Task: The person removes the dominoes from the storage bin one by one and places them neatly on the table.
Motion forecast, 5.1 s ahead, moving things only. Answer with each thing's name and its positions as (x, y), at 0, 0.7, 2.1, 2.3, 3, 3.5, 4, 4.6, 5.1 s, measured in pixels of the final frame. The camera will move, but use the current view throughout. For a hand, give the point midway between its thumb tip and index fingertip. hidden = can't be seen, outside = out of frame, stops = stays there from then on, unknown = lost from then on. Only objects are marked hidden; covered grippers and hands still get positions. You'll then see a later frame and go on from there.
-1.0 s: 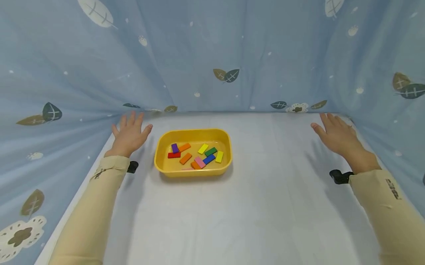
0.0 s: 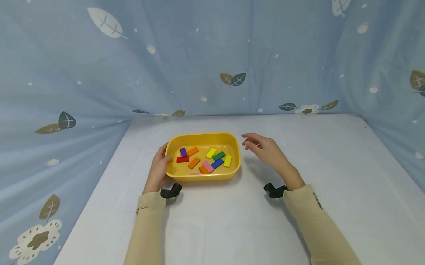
pink domino: (208, 167) (208, 167) hidden hidden (206, 170) (217, 144) (239, 133) (253, 143) (253, 143)
right hand: (243, 140) (198, 155) (199, 172) (198, 170) (201, 170) (213, 144) (238, 131) (252, 141) (254, 140)

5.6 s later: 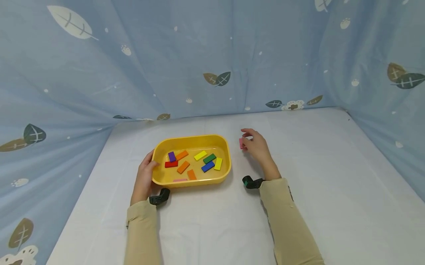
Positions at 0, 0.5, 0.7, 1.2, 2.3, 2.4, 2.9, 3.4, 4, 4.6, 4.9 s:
blue domino: (208, 166) (208, 166) (208, 166) (208, 166) (207, 169) (207, 169) (207, 169) (204, 164) (212, 142) (241, 133) (249, 139)
right hand: (240, 134) (223, 136) (220, 136) (207, 150) (204, 171) (204, 171) (206, 170) (203, 167) (211, 143) (241, 130) (250, 136)

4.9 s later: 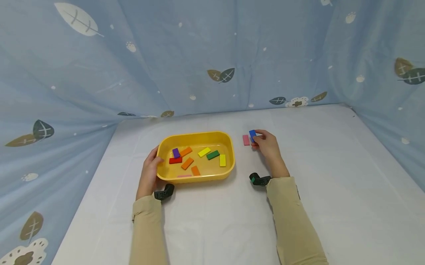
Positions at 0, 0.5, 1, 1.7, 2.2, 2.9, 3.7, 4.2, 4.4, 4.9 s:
right hand: (254, 133) (257, 136) (259, 141) (257, 145) (256, 144) (257, 139) (223, 137) (215, 151) (214, 156) (211, 163)

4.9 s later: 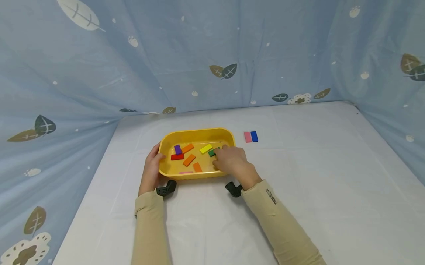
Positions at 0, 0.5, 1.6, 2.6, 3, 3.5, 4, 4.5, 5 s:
yellow domino: hidden hidden hidden (222, 159) (226, 143) (233, 135) (253, 129) (262, 134) (264, 135)
right hand: (213, 160) (215, 158) (216, 167) (219, 153) (222, 138) (231, 129) (253, 122) (263, 131) (267, 134)

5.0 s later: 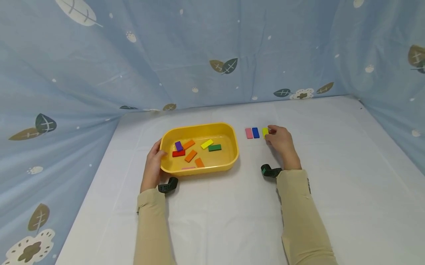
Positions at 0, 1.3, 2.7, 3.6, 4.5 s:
right hand: (268, 131) (264, 133) (233, 122) (204, 150) (206, 156)

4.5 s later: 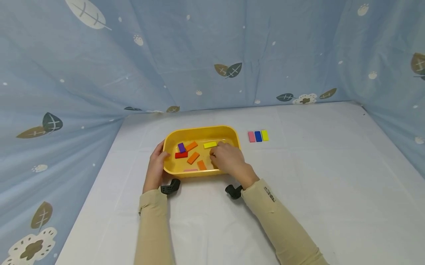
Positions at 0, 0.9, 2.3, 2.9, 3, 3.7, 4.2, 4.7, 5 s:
green domino: hidden hidden (247, 128) (271, 131) stops
right hand: (209, 158) (203, 169) (247, 124) (273, 128) (275, 129) (275, 133) stops

